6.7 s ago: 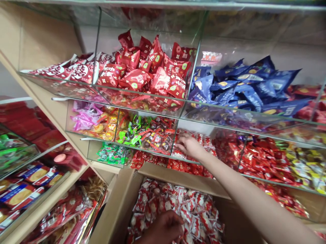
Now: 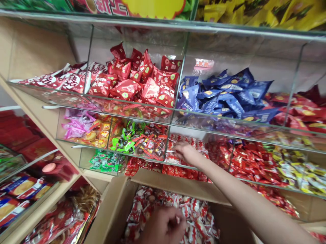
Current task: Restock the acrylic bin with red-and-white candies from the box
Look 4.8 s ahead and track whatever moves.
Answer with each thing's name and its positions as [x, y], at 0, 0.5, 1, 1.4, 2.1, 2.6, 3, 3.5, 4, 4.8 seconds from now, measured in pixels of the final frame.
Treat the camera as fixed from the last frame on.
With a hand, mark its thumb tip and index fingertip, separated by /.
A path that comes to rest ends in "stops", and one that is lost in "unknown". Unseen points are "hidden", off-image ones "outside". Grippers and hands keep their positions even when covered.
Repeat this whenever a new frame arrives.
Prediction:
red-and-white wrapped candy: hidden hidden [187, 149] [188, 198] [192, 206] [187, 208] [188, 212] [198, 170] [189, 149] hidden
left hand: [184, 208]/[186, 209] [181, 163]/[182, 155] [186, 156]/[184, 155] [184, 185]/[187, 185] [183, 197]/[186, 196] [188, 216]/[182, 191] [187, 214]/[180, 194] [190, 171]/[196, 163] [189, 156]/[186, 145] [174, 220]/[183, 220]
right hand: [176, 154]/[173, 154] [182, 151]/[179, 150] [186, 149]/[182, 146] [193, 211]/[191, 204] [202, 206]/[198, 207] [199, 220]/[201, 201] [197, 216]/[197, 217] [208, 183]/[202, 176] [191, 153]/[191, 154] [188, 223]/[188, 225]

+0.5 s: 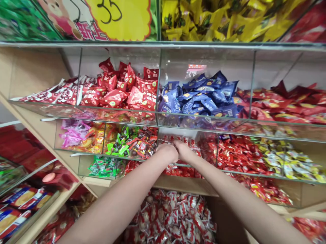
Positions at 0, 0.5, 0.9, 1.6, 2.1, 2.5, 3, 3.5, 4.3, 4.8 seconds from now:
red-and-white wrapped candy: hidden [177, 148] [175, 192] [181, 200] [176, 202] [178, 206] [185, 166] [181, 149] hidden hidden
left hand: [173, 162]/[175, 154] [175, 155]/[175, 154] [171, 180]/[176, 181] [172, 192]/[176, 192] [177, 209]/[172, 187] [176, 207]/[171, 190] [177, 168]/[183, 160] [180, 155]/[178, 144] [168, 216]/[177, 215] [158, 238]/[164, 228]
right hand: [174, 150]/[172, 150] [177, 149]/[173, 146] [180, 203]/[178, 197] [191, 199]/[187, 201] [186, 212]/[189, 194] [187, 209]/[187, 210] [195, 177]/[188, 171] [183, 152]/[183, 153] [181, 217]/[181, 219] [183, 225]/[172, 214]

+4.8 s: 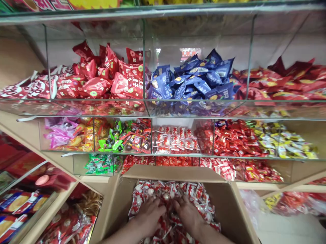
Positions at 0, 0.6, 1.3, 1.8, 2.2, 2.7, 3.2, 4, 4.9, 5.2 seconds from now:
red-and-white wrapped candy: hidden [184, 191] [179, 195] [179, 198] [180, 200] [178, 200] [182, 192] [188, 139] hidden hidden
left hand: [159, 226]/[164, 216] [180, 197]/[181, 195] [173, 190]/[176, 192] [178, 199]/[175, 189] [177, 199]/[175, 194] [177, 201]/[174, 198] [166, 192]/[173, 197] [182, 221]/[182, 219] unknown
right hand: [182, 212]/[171, 203] [188, 195]/[185, 191] [187, 198]/[184, 197] [184, 196]/[184, 198] [187, 195]/[187, 201] [184, 205]/[183, 198] [199, 197]/[191, 191] [186, 144]/[188, 145] [177, 230]/[174, 229] unknown

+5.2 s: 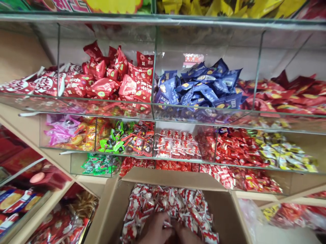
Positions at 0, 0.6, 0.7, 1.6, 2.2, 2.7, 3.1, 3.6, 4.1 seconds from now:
red-and-white wrapped candy: hidden [176, 208] [175, 207] [178, 208] [177, 212] [175, 214] [178, 220] [194, 141] hidden
left hand: [169, 232]/[170, 228] [172, 201]/[167, 204] [172, 201]/[167, 203] [174, 201]/[173, 202] [175, 207]/[175, 205] [177, 217]/[177, 214] [171, 205]/[177, 215] [178, 226]/[178, 230] [179, 235]/[181, 235]

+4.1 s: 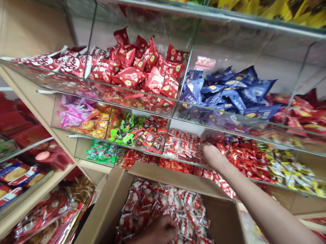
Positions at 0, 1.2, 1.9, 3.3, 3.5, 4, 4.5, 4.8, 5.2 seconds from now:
red-and-white wrapped candy: hidden hidden hidden [178, 206] [178, 208] [179, 210] [217, 167] [202, 146] hidden
left hand: [175, 233]/[177, 234] [172, 241]/[172, 239] [167, 214]/[169, 214] [179, 210]/[177, 193] [181, 213]/[179, 195] [179, 205]/[177, 201] [199, 169]/[203, 167] [201, 155]/[207, 146] [196, 155]/[201, 145]
right hand: [204, 152]/[202, 153] [180, 229]/[170, 220] [177, 226]/[173, 223] [182, 219]/[181, 208] [186, 210]/[185, 210] [187, 218]/[185, 205] [231, 180]/[228, 175] [207, 148]/[206, 149] [205, 149]/[204, 151]

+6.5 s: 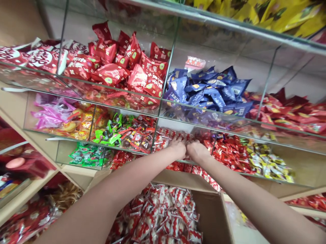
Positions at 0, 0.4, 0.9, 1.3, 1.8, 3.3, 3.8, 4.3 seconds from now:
left hand: [188, 157]/[188, 145] [190, 159]/[189, 139] [186, 156]/[182, 137] [186, 153]/[181, 138] [188, 154]/[183, 138] [187, 134]/[184, 132] unknown
right hand: [191, 150]/[190, 148] [191, 150]/[189, 147] [192, 147]/[191, 146] [194, 145]/[192, 144] [200, 138]/[197, 139] [191, 137]/[190, 137] [191, 140]/[190, 141] [192, 147]/[189, 148]

